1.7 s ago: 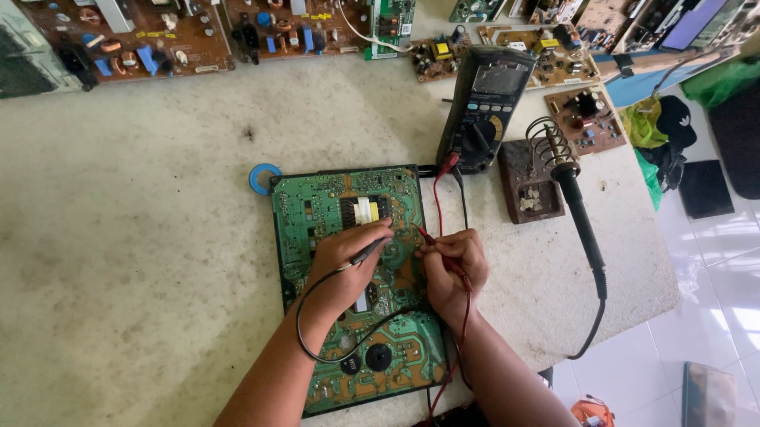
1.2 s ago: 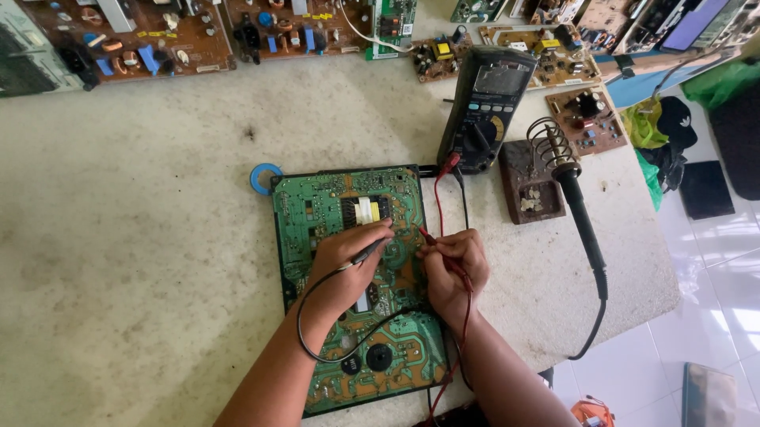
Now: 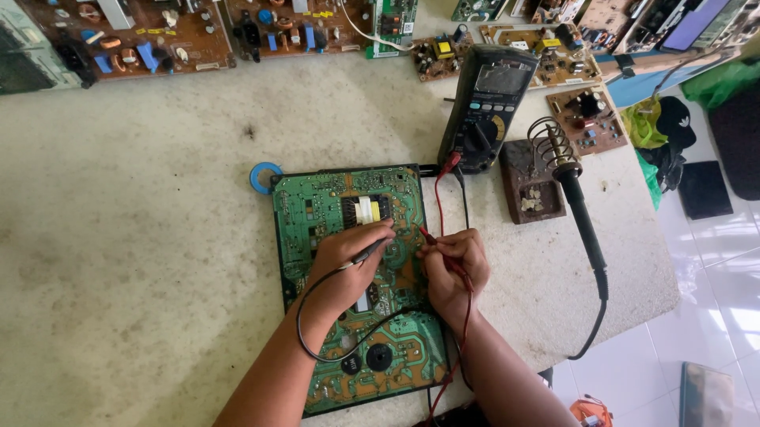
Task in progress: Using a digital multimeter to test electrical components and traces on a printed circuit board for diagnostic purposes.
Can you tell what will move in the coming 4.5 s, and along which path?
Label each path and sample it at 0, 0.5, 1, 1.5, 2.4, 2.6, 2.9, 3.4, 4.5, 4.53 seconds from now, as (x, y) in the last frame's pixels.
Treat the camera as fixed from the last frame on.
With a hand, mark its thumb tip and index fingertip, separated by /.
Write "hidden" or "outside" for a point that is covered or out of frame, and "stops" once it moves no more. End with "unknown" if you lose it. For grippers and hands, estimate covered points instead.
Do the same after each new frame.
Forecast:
black multimeter probe: (367, 251) (366, 251) (324, 226) (322, 223) (324, 223) (324, 223) (324, 222) (323, 222) (264, 269) (258, 277)
left hand: (389, 233)/(396, 240) (389, 235)/(395, 233) (349, 209)/(355, 206) (347, 206)/(353, 199) (348, 206)/(353, 201) (347, 206)/(352, 200) (347, 205)/(353, 200) (347, 205)/(353, 200) (301, 253)/(302, 246) (297, 260)/(298, 253)

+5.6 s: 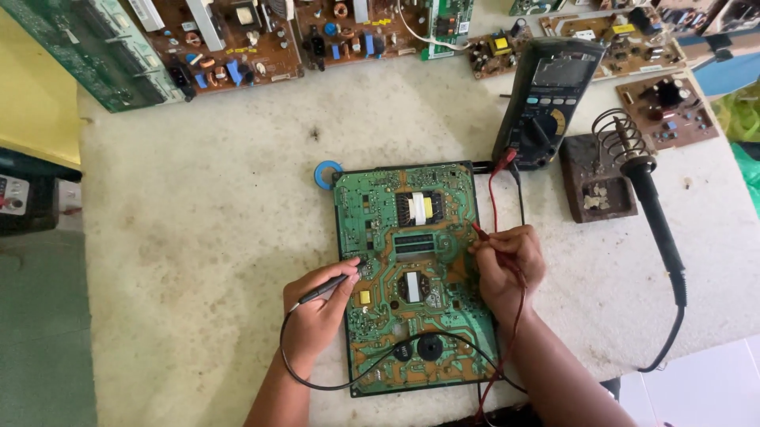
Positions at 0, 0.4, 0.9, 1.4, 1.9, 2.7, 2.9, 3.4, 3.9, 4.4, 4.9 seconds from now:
black multimeter probe: (322, 288) (319, 287) (323, 286) (321, 285) (321, 285) (321, 286) (321, 285) (323, 285) (323, 287) (353, 254) (357, 252)
left hand: (354, 278)/(357, 269) (351, 277)/(353, 272) (353, 279)/(355, 269) (353, 279)/(355, 269) (353, 278)/(355, 269) (353, 279)/(355, 269) (353, 279)/(355, 268) (353, 278)/(356, 270) (355, 280)/(358, 271) (382, 242)/(385, 239) (384, 241)/(388, 238)

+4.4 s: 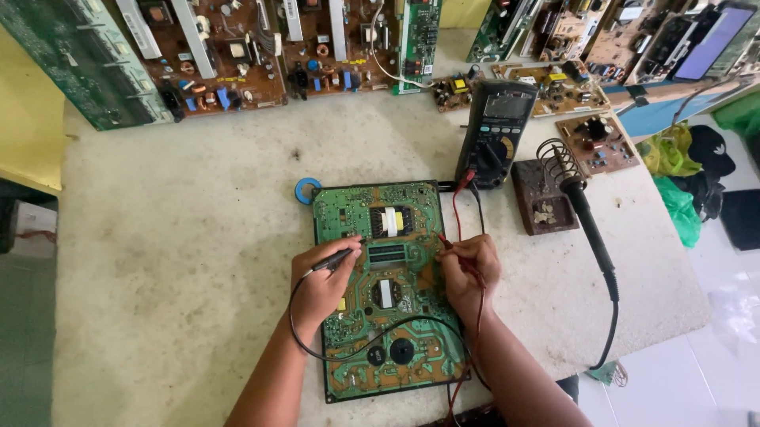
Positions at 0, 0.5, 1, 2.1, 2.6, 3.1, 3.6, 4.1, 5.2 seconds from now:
red multimeter probe: (457, 254) (457, 253) (456, 252) (457, 252) (457, 253) (459, 241) stops
right hand: (452, 251)/(456, 255) (454, 252)/(458, 255) (454, 252)/(457, 255) (455, 252)/(459, 256) (455, 252)/(457, 255) (456, 239)/(457, 240) stops

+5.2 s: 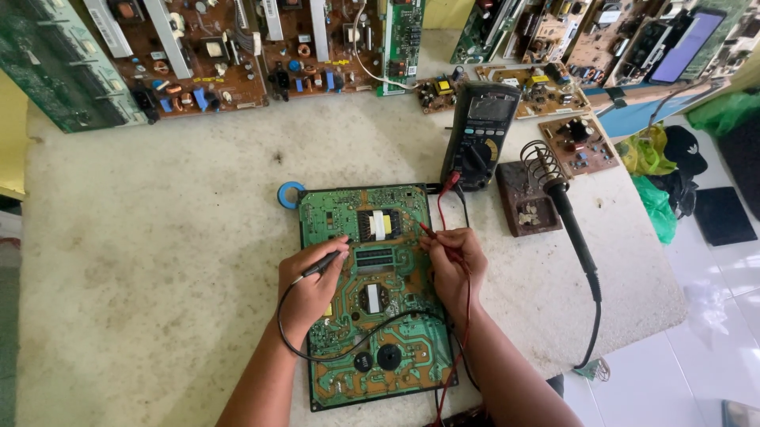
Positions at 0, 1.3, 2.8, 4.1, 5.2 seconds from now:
black multimeter probe: (321, 263) (320, 263) (321, 263) (313, 233) (314, 226)
red multimeter probe: (441, 242) (392, 227) (386, 227) (396, 224) (386, 225)
left hand: (344, 251)/(348, 247) (343, 250)/(348, 244) (343, 249)/(347, 246) (337, 220)/(340, 214) (337, 219)/(341, 213)
right hand: (437, 239)/(439, 242) (384, 230)/(390, 228) (376, 232)/(382, 229) (378, 228)/(386, 223) (371, 227)/(380, 228)

